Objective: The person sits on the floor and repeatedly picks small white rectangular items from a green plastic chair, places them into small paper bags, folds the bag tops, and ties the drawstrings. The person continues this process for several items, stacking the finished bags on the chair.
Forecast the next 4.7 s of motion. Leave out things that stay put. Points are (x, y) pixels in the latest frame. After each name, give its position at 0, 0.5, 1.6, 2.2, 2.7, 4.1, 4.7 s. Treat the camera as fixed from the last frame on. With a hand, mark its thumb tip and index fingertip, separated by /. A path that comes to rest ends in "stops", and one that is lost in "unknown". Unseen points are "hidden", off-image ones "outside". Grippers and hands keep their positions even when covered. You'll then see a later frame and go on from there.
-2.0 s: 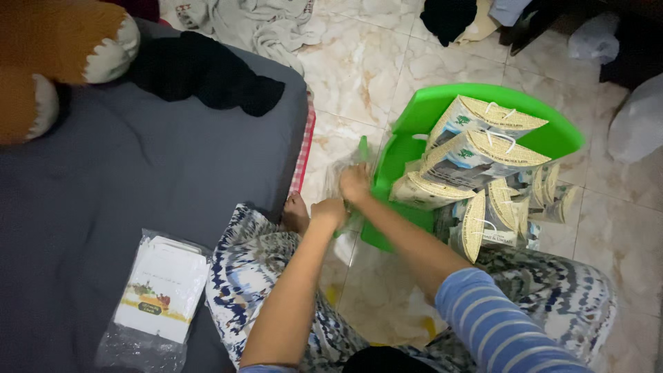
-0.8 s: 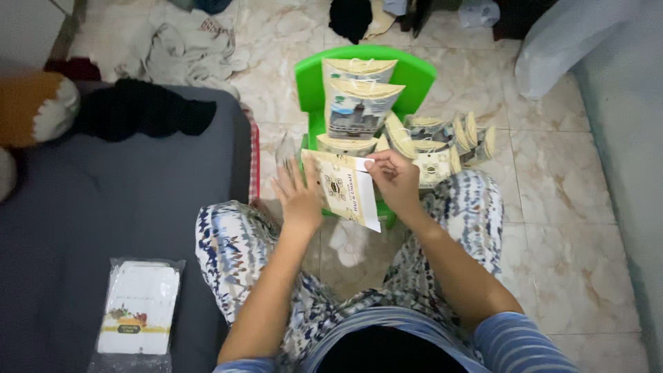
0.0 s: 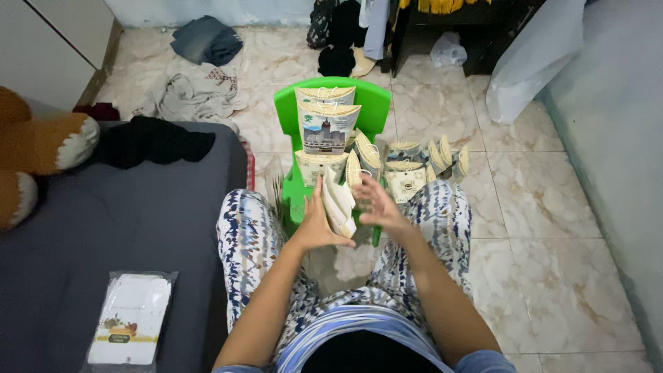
cream printed paper gift bag with string handle: (338, 205) (340, 206) (337, 199) (332, 193) (333, 194) (335, 197) (321, 182)
left hand: (354, 245)/(316, 176) (345, 227)/(337, 195) (339, 213)/(334, 197) (335, 220)/(319, 183) (335, 218)/(321, 180) (340, 220)/(325, 179) (336, 203)/(290, 172)
right hand: (358, 219)/(361, 176) (348, 229)/(349, 197) (341, 215)/(346, 200) (327, 226)/(340, 199) (339, 212)/(339, 202) (337, 216)/(332, 193) (320, 218)/(334, 184)

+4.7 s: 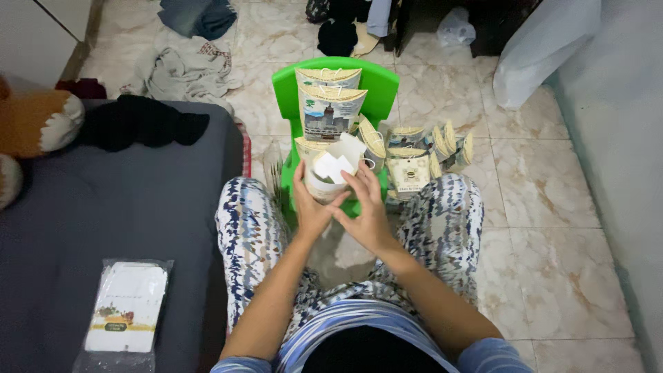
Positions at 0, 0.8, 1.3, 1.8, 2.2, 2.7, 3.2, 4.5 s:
cream printed paper gift bag with string handle: (333, 174) (328, 191) (331, 191) (329, 191) (328, 191) (335, 188) (327, 184) (340, 195)
left hand: (347, 196)/(301, 164) (317, 197)/(312, 186) (320, 197)/(314, 198) (319, 194)/(307, 180) (317, 194)/(313, 182) (334, 207)/(322, 180) (345, 218)/(341, 195) (339, 211)/(332, 194)
right hand: (332, 210)/(347, 177) (339, 200)/(344, 194) (342, 196)/(348, 181) (337, 203)/(338, 191) (334, 210)/(334, 194) (347, 200)/(343, 189) (336, 210)/(354, 185) (356, 198)/(361, 201)

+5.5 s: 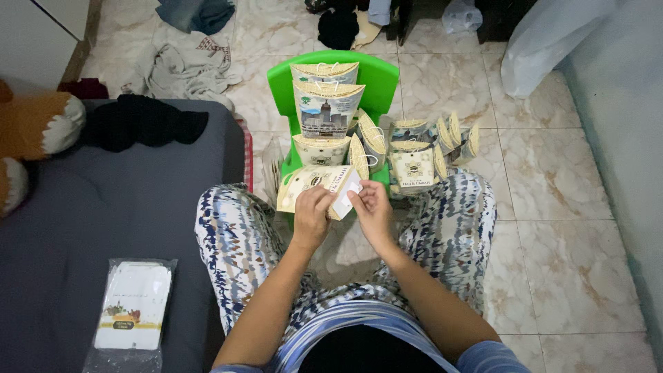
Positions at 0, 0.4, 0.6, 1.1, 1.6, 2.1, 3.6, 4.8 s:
cream printed paper gift bag with string handle: (320, 190) (339, 192) (339, 193) (335, 194) (334, 198) (331, 200) (348, 190) (321, 173)
left hand: (332, 202)/(333, 193) (336, 209)/(324, 183) (341, 211)/(321, 183) (337, 205)/(316, 179) (330, 204)/(318, 185) (326, 199)/(317, 185) (363, 233)/(318, 173) (317, 196)/(317, 181)
right hand: (351, 194)/(361, 185) (353, 196)/(368, 171) (352, 197)/(368, 163) (344, 201)/(354, 175) (343, 199)/(353, 180) (339, 203)/(349, 184) (350, 193)/(359, 191) (367, 187)/(366, 178)

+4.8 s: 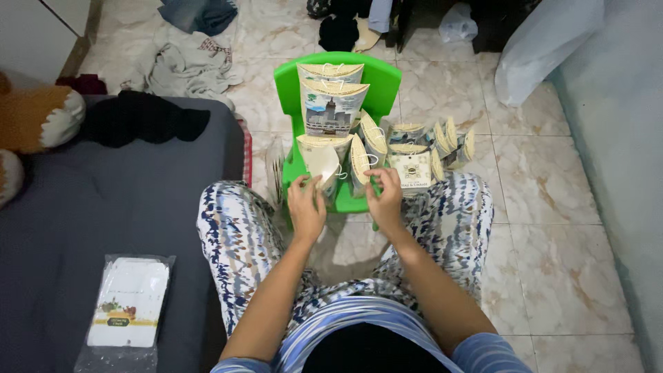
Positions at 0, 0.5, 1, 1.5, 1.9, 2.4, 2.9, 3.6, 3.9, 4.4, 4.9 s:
cream printed paper gift bag with string handle: (323, 171) (322, 174) (328, 176) (324, 184) (320, 195) (324, 200) (324, 200) (324, 199) (315, 189) (328, 187) (324, 187)
left hand: (318, 193)/(318, 179) (310, 187)/(307, 182) (312, 188)/(308, 180) (303, 194)/(299, 187) (302, 202)/(301, 191) (308, 194)/(295, 186) (312, 195)/(306, 184) (303, 191)/(309, 181) (289, 189)/(291, 179) (317, 201)/(318, 192) (321, 190)/(309, 181)
right hand: (368, 185)/(367, 176) (340, 190)/(348, 184) (333, 202)/(338, 202) (339, 192)/(349, 171) (328, 206)/(339, 183) (333, 197)/(344, 187) (336, 197)/(342, 191) (344, 195)/(344, 190) (334, 204)/(350, 181) (336, 199)/(335, 185) (329, 198)/(331, 180)

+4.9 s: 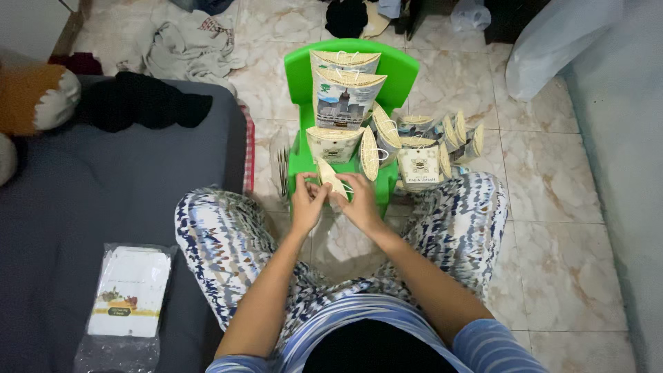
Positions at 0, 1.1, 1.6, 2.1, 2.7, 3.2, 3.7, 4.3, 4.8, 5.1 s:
cream printed paper gift bag with string handle: (330, 182) (328, 189) (330, 196) (326, 186) (328, 191) (324, 198) (320, 193) (323, 191) (325, 187) (330, 192)
left hand: (328, 186)/(315, 176) (319, 179)/(322, 172) (318, 180)/(325, 172) (309, 177)/(313, 166) (321, 179)/(325, 173) (313, 175)/(306, 176) (310, 183)/(303, 181) (310, 183)/(313, 176) (313, 181)/(314, 175) (318, 184)/(318, 181)
right hand: (335, 195)/(338, 176) (332, 198)/(324, 188) (332, 195)/(324, 183) (337, 187)/(342, 181) (330, 187)/(333, 162) (326, 193)/(339, 183) (333, 188)/(337, 181) (337, 182)/(343, 169) (324, 212)/(331, 191) (343, 193)/(342, 187)

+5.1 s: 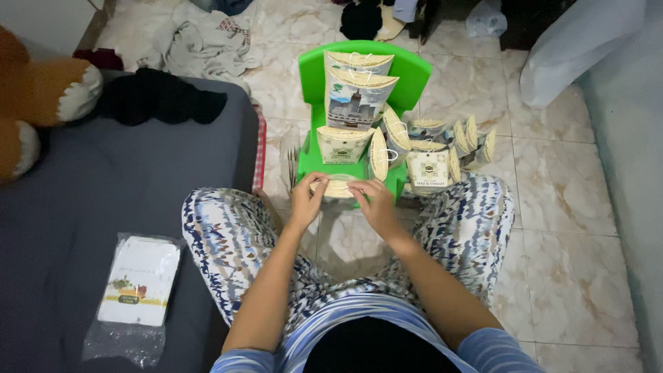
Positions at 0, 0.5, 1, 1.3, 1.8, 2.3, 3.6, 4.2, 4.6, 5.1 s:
cream printed paper gift bag with string handle: (338, 190) (344, 208) (343, 212) (341, 216) (344, 222) (339, 199) stops
left hand: (325, 181)/(326, 178) (343, 193)/(340, 188) (344, 196)/(340, 191) (345, 200)/(339, 195) (349, 208)/(345, 203) (335, 183)/(331, 181) (329, 204)/(329, 193) (319, 208)/(325, 192) (320, 207)/(324, 195) (313, 194)/(306, 182)
right hand: (351, 191)/(350, 185) (352, 194)/(352, 190) (352, 204)/(349, 195) (357, 199)/(351, 200) (361, 188)/(360, 184) (362, 181)/(361, 172) (357, 204)/(346, 185) (360, 212)/(353, 192) (352, 210)/(347, 191) (359, 197)/(361, 197)

